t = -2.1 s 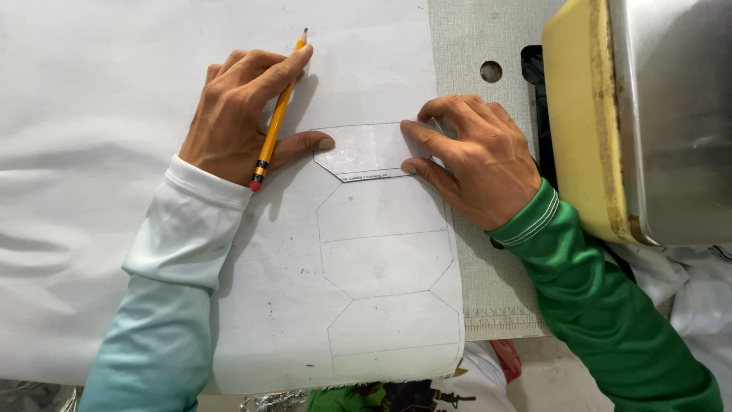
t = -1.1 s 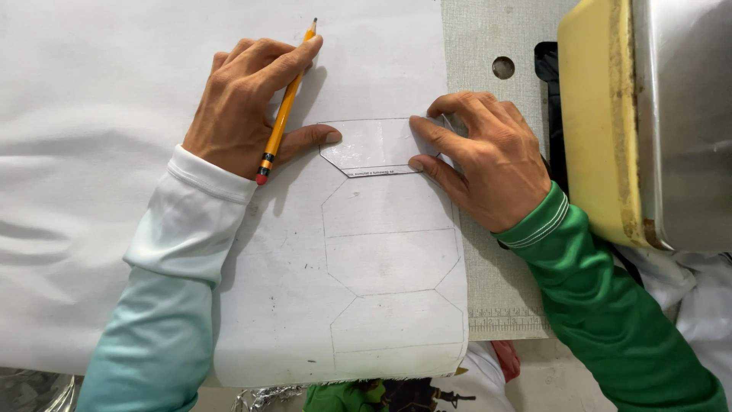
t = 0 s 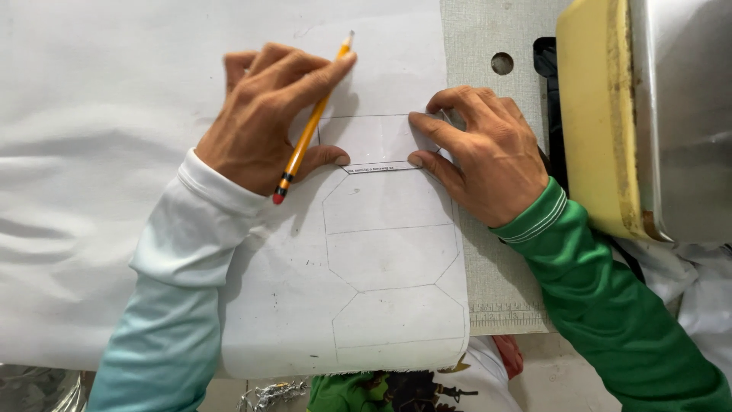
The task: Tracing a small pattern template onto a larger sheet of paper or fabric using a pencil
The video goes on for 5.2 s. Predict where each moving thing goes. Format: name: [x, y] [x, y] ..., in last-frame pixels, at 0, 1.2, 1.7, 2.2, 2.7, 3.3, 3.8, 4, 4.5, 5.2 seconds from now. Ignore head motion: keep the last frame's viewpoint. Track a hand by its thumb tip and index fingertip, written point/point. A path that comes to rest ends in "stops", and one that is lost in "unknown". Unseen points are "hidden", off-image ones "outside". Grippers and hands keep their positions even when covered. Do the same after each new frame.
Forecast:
yellow pencil with red eraser: [313, 119] [370, 192] [386, 159] [433, 132] [440, 142] [443, 129] [445, 59] [430, 109] [428, 127] [422, 132]
left hand: [358, 169]/[352, 61] [368, 166]/[403, 158] [358, 167]/[394, 162] [354, 169]/[393, 167] [354, 167]/[402, 165] [354, 166]/[409, 161] [348, 169]/[407, 160] [350, 165]/[406, 163] [348, 151]/[409, 165] [356, 157]/[384, 157]
right hand: [409, 150]/[416, 120] [411, 154]/[419, 122] [426, 122]/[417, 120] [467, 120]/[466, 101] [471, 141]/[465, 125] [463, 130]/[471, 118] [475, 91]/[469, 69] [427, 153]/[429, 122] [428, 155]/[423, 113] [426, 154]/[425, 112]

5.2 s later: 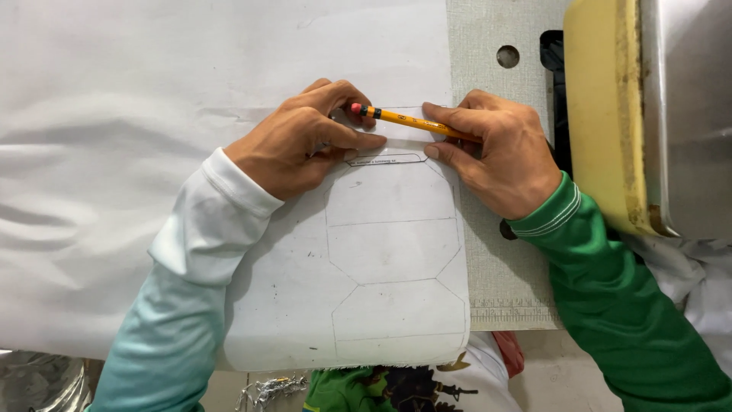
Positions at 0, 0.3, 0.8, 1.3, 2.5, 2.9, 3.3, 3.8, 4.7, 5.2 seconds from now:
yellow pencil with red eraser: [423, 125] [421, 127] [415, 125] [416, 127] [420, 124] [418, 125] [418, 124] [422, 138] [442, 134] [439, 135]
left hand: [357, 149]/[385, 150] [345, 161]/[396, 144] [396, 153]/[399, 141] [358, 144]/[372, 135] [390, 145]/[389, 149] [391, 146]/[391, 147] [396, 151]/[399, 146] [408, 206]/[398, 149] [410, 146]/[396, 152] [403, 142]/[406, 144]
right hand: [427, 147]/[427, 105] [428, 146]/[424, 105] [427, 147]/[422, 108] [427, 147]/[422, 107] [425, 146]/[424, 105] [424, 147]/[424, 105] [425, 147]/[423, 106] [425, 149]/[423, 108] [435, 143]/[431, 120] [432, 142]/[427, 120]

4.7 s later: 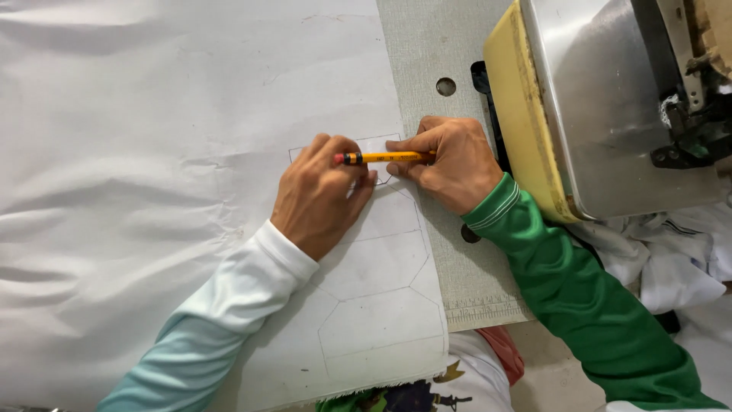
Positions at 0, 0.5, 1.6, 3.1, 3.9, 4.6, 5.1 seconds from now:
yellow pencil with red eraser: [400, 157] [398, 158] [399, 159] [397, 159] [391, 157] [398, 137] [464, 133]
left hand: [372, 170]/[361, 178] [365, 168]/[368, 170] [307, 168]/[315, 158] [316, 177]/[314, 169] [329, 175]/[348, 186] [334, 176]/[382, 169] [349, 181]/[386, 164]
right hand: [396, 166]/[388, 146] [393, 165]/[385, 147] [399, 162]/[384, 143] [390, 164]/[389, 138] [387, 164]/[386, 138] [395, 144]/[392, 133] [419, 108]/[413, 100]

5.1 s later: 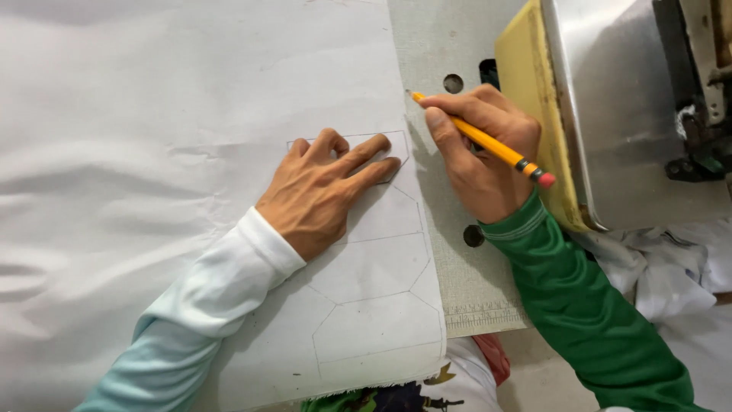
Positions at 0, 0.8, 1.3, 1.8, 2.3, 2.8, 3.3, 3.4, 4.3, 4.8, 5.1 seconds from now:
yellow pencil with red eraser: [478, 137] [461, 188] [460, 195] [465, 216] [477, 117] [424, 68] [397, 82] [391, 80] [360, 94] [418, 79] [438, 79]
left hand: [351, 181]/[392, 164] [334, 187]/[394, 162] [335, 187]/[397, 164] [339, 184]/[394, 164] [333, 190]/[394, 165] [365, 180]/[390, 157] [372, 223]/[389, 156] [376, 225]/[388, 157] stops
right hand: [433, 107]/[426, 99] [438, 173]/[433, 147] [437, 177]/[424, 156] [442, 200]/[422, 176] [423, 109]/[422, 85] [383, 72]/[373, 79] [360, 91]/[351, 90] [354, 89]/[348, 91] [323, 104]/[322, 112] [381, 93]/[376, 110] [402, 92]/[402, 105]

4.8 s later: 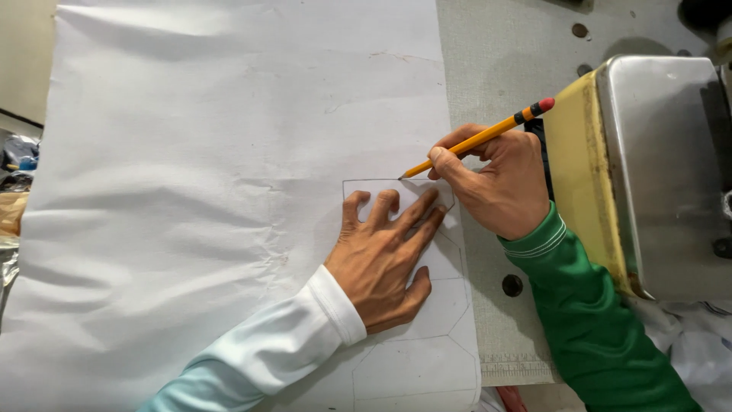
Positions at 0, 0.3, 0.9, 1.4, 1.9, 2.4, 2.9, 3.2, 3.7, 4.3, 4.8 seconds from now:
yellow pencil with red eraser: [476, 140] [496, 141] [504, 142] [506, 141] [504, 142] [451, 187] [432, 191] [419, 194] [370, 218] [306, 136] [303, 258]
small clear plastic pattern template: [398, 204] [401, 202] [403, 201] [402, 198] [401, 198] [404, 203] [406, 204] [409, 207] [410, 204] [410, 211] [410, 216]
left hand: [426, 273]/[439, 206] [425, 272]/[440, 206] [426, 268]/[440, 205] [425, 263]/[442, 204] [423, 264]/[440, 204] [426, 265]/[438, 209] [403, 251]/[424, 230] [382, 209]/[388, 198] [342, 188]/[364, 187] [322, 158]/[320, 160] [342, 224]/[344, 210]
right hand: [439, 148]/[431, 162] [459, 149]/[457, 160] [468, 148]/[469, 161] [470, 150]/[476, 163] [468, 153]/[475, 165] [433, 183]/[424, 179] [440, 200]/[415, 187] [420, 205]/[402, 169] [403, 215]/[381, 196] [403, 217]/[359, 196] [400, 220]/[358, 199]

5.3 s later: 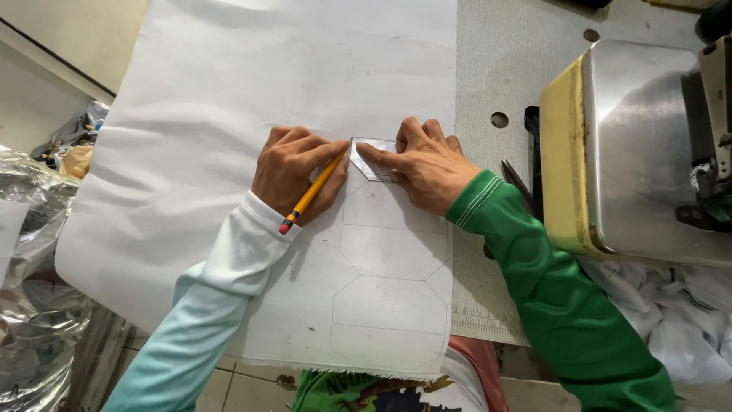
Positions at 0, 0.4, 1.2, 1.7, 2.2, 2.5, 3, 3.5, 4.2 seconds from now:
yellow pencil with red eraser: [316, 187] [318, 185] [310, 205] [326, 212] [351, 226] [279, 149] [264, 78] [279, 90] [342, 143]
small clear plastic pattern template: [399, 161] [397, 162] [395, 161] [394, 159] [394, 158] [394, 160] [401, 145] [396, 143] [399, 149]
left hand: [350, 161]/[348, 147] [350, 155]/[350, 143] [344, 176]/[345, 167] [350, 182]/[351, 172] [367, 197]/[371, 189] [314, 115]/[328, 103] [263, 91]/[261, 9] [280, 90]/[301, 40] [399, 142]/[403, 137]
right hand: [395, 176]/[357, 149] [394, 174]/[357, 148] [390, 172]/[354, 145] [389, 172]/[352, 146] [389, 169]/[353, 146] [388, 167]/[354, 149] [434, 86]/[432, 80] [389, 160]/[384, 140] [407, 99]/[402, 102]

